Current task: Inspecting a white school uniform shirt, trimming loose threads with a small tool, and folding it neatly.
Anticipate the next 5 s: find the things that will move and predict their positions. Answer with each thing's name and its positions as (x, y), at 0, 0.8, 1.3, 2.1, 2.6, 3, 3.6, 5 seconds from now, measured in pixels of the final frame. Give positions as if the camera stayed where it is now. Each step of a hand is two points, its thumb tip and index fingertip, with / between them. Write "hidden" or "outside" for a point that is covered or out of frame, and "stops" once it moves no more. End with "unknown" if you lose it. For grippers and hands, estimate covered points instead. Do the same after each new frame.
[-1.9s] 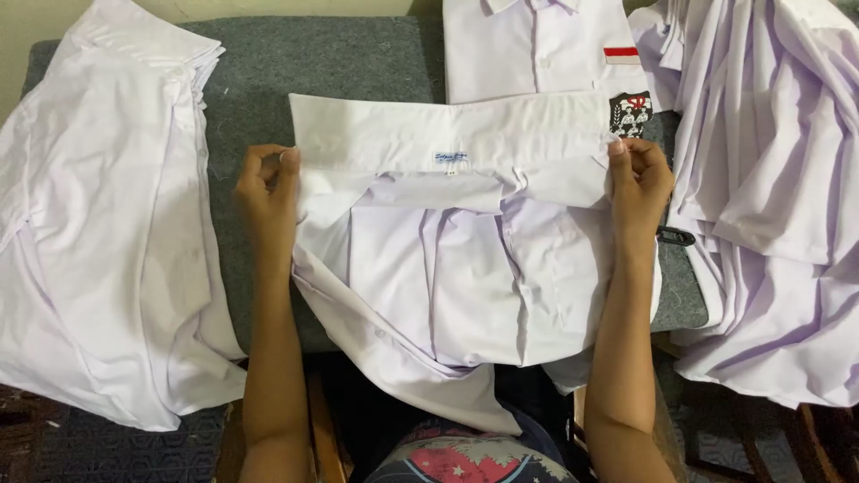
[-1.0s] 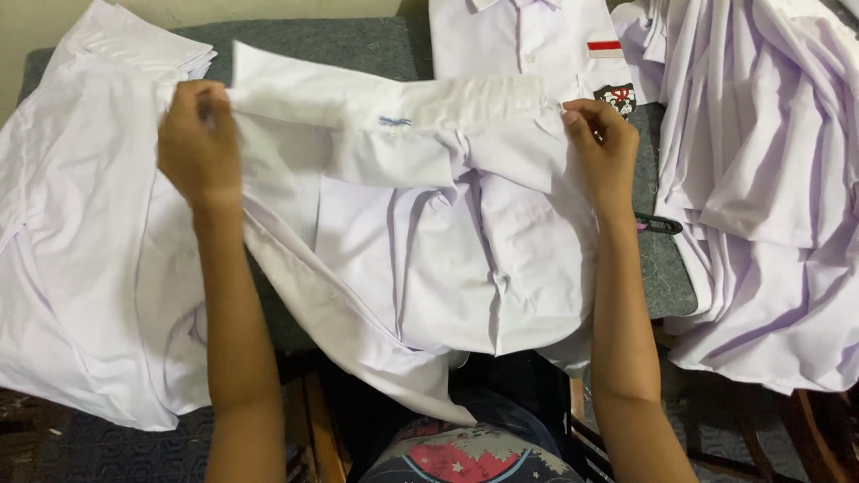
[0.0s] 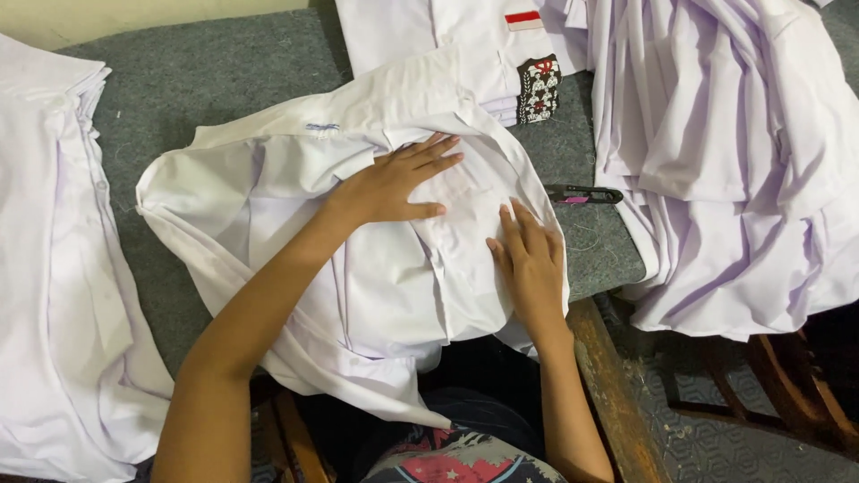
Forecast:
black and pink thread snips: (582, 196) (582, 196) (530, 223) (456, 261) (500, 244) (503, 245) (460, 262) (495, 262)
left hand: (444, 213)/(462, 159) (444, 240)/(461, 210) (413, 224)/(419, 224) (431, 206)/(424, 210) (442, 239)/(439, 225) (454, 245)/(445, 236) (427, 216)/(416, 215) (449, 248)/(438, 247)
right hand: (489, 241)/(503, 206) (601, 187)/(603, 203) (561, 209)/(576, 186) (433, 268)/(449, 248) (475, 247)/(482, 249) (473, 243)/(481, 244) (434, 260)/(445, 256) (470, 260)/(472, 275)

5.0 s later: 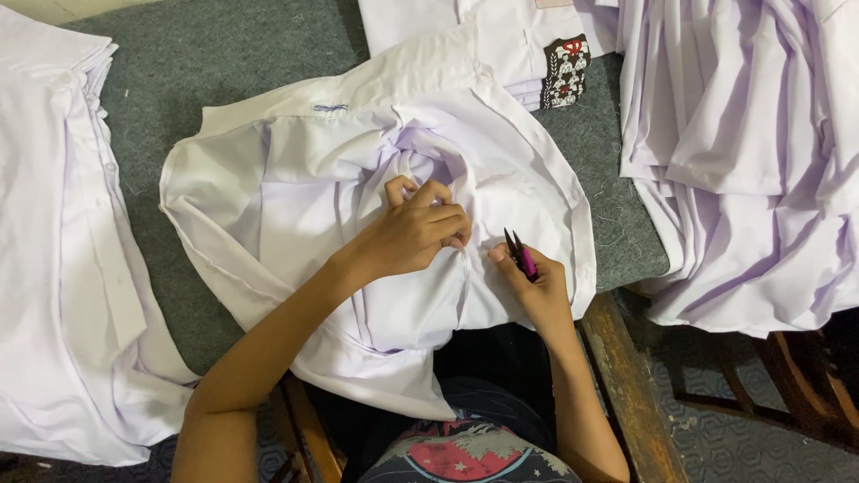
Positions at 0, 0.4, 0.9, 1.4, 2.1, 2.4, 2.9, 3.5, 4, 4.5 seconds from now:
black and pink thread snips: (522, 258) (507, 254) (507, 257) (493, 256) (468, 225) (481, 221) (459, 224) (462, 224) (462, 235) (466, 236)
left hand: (469, 240)/(458, 237) (465, 254)/(453, 241) (447, 205)/(433, 202) (424, 218)/(416, 212) (381, 172)/(392, 161) (421, 209)/(417, 197) (426, 214)/(415, 208) (428, 212)/(416, 214) (427, 205)/(411, 221) (424, 205)/(406, 224)
right hand: (490, 252)/(492, 267) (517, 256)/(489, 262) (476, 258)/(481, 254) (459, 254)/(463, 247) (469, 226)/(464, 217) (442, 226)/(461, 196) (421, 218)/(425, 209) (452, 235)/(469, 214) (439, 238)/(463, 234) (442, 231)/(464, 234)

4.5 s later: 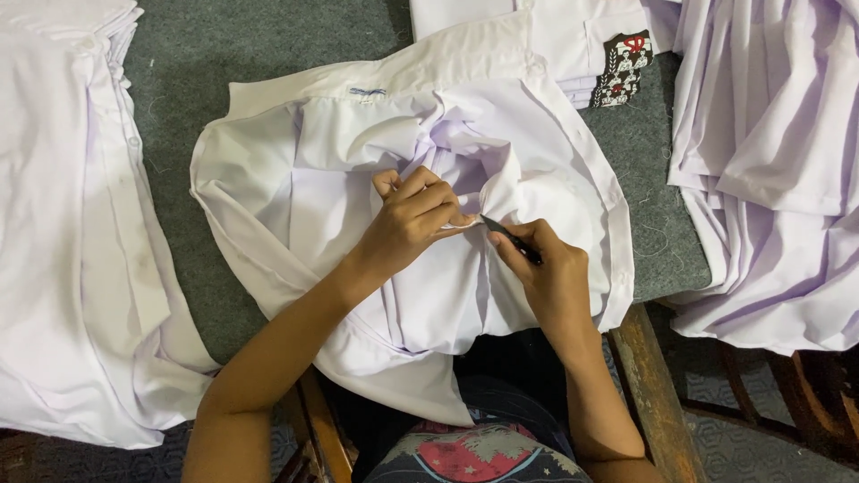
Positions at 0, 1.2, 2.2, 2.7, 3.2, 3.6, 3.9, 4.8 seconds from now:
white school uniform shirt: (416, 221) (413, 223) (436, 223) (413, 207) (413, 204) (411, 206) stops
black and pink thread snips: (513, 240) (596, 194) (647, 229) (638, 134) (606, 186) (612, 181) (621, 182) (619, 180)
left hand: (471, 205)/(451, 224) (465, 198)/(446, 202) (397, 107)/(373, 98) (344, 98)/(383, 70) (522, 206)/(524, 156) (567, 366)/(581, 327) (546, 241)/(546, 188) (553, 259)/(567, 209)
right hand: (488, 234)/(510, 238) (545, 170)/(560, 196) (602, 215)/(599, 227) (615, 118)/(603, 119) (572, 188)/(591, 180) (575, 187)/(590, 184) (588, 183)/(592, 183) (587, 181)/(592, 182)

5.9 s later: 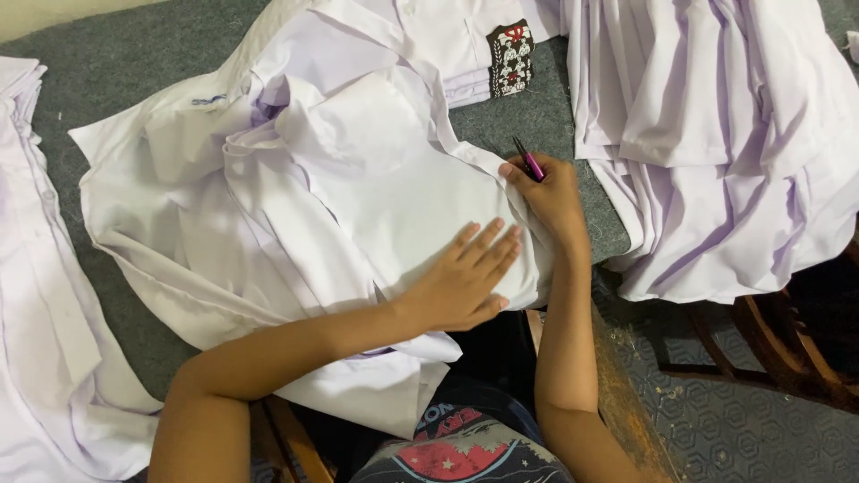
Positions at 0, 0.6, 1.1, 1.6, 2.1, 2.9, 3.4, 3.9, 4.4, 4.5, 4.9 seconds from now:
left hand: (509, 303)/(522, 246) (517, 321)/(535, 299) (518, 342)/(534, 287) (487, 261)/(471, 201) (516, 368)/(530, 305) (484, 343)/(482, 287) (460, 279)/(468, 227) (457, 290)/(464, 241) (454, 259)/(460, 238) (456, 256)/(466, 233) (467, 245)/(457, 241)

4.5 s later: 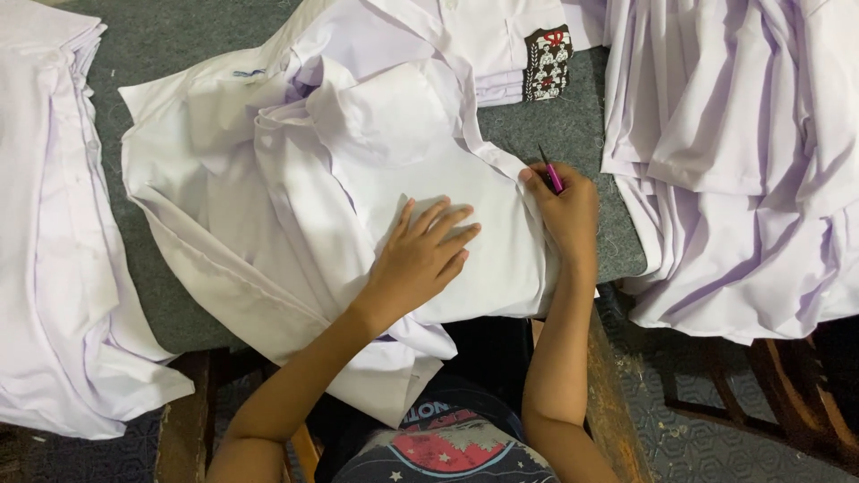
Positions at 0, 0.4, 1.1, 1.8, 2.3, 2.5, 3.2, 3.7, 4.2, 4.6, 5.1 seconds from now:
white school uniform shirt: (353, 204) (353, 204) (353, 204) (353, 202) (352, 200) (354, 202) (352, 203) (341, 202) (341, 196) (337, 195) (332, 197)
black and pink thread snips: (552, 174) (551, 173) (551, 173) (552, 174) (553, 173) (553, 173) (547, 184) (545, 148) (553, 137) (503, 229) (563, 203)
left hand: (465, 250)/(478, 229) (478, 241)/(469, 236) (469, 238)/(457, 244) (468, 238)/(466, 239) (497, 368)/(517, 354) (484, 340)/(511, 336) (360, 189)/(332, 176) (280, 111)/(273, 130) (298, 122)/(267, 96) (420, 267)/(419, 219) (470, 323)/(446, 264)
right hand: (520, 171)/(530, 171) (522, 171)/(531, 171) (523, 173)/(531, 171) (521, 172)/(530, 173) (522, 172)/(531, 171) (522, 172)/(531, 172) (523, 177)/(527, 178) (515, 135)/(539, 171) (527, 129)/(520, 128) (486, 221)/(475, 205) (541, 190)/(529, 194)

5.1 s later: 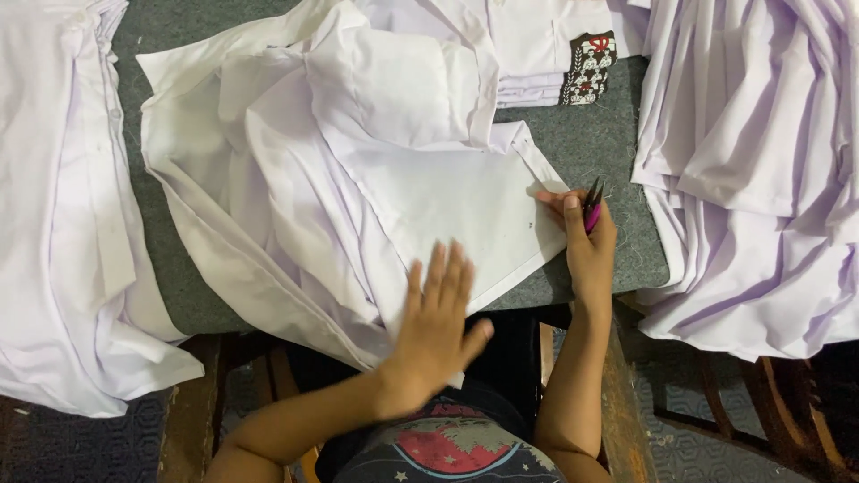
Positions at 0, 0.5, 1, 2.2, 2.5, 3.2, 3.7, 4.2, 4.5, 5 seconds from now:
black and pink thread snips: (593, 209) (600, 209) (606, 213) (622, 210) (624, 212) (610, 213) (610, 227) (487, 314) (489, 321) (520, 320)
left hand: (491, 323)/(470, 262) (534, 324)/(513, 259) (530, 281)/(511, 223) (551, 298)/(555, 253) (542, 363)/(565, 302) (439, 270)/(444, 229) (364, 306)/(391, 287) (383, 285)/(400, 272) (384, 286)/(399, 279) (390, 316)/(398, 305)
right hand: (573, 195)/(558, 197) (581, 197)/(568, 196) (588, 195)/(575, 197) (603, 195)/(591, 193) (603, 196)/(590, 200) (592, 198)/(583, 196) (592, 205)/(586, 204) (467, 310)/(459, 297) (473, 310)/(462, 305) (476, 324)/(480, 322)

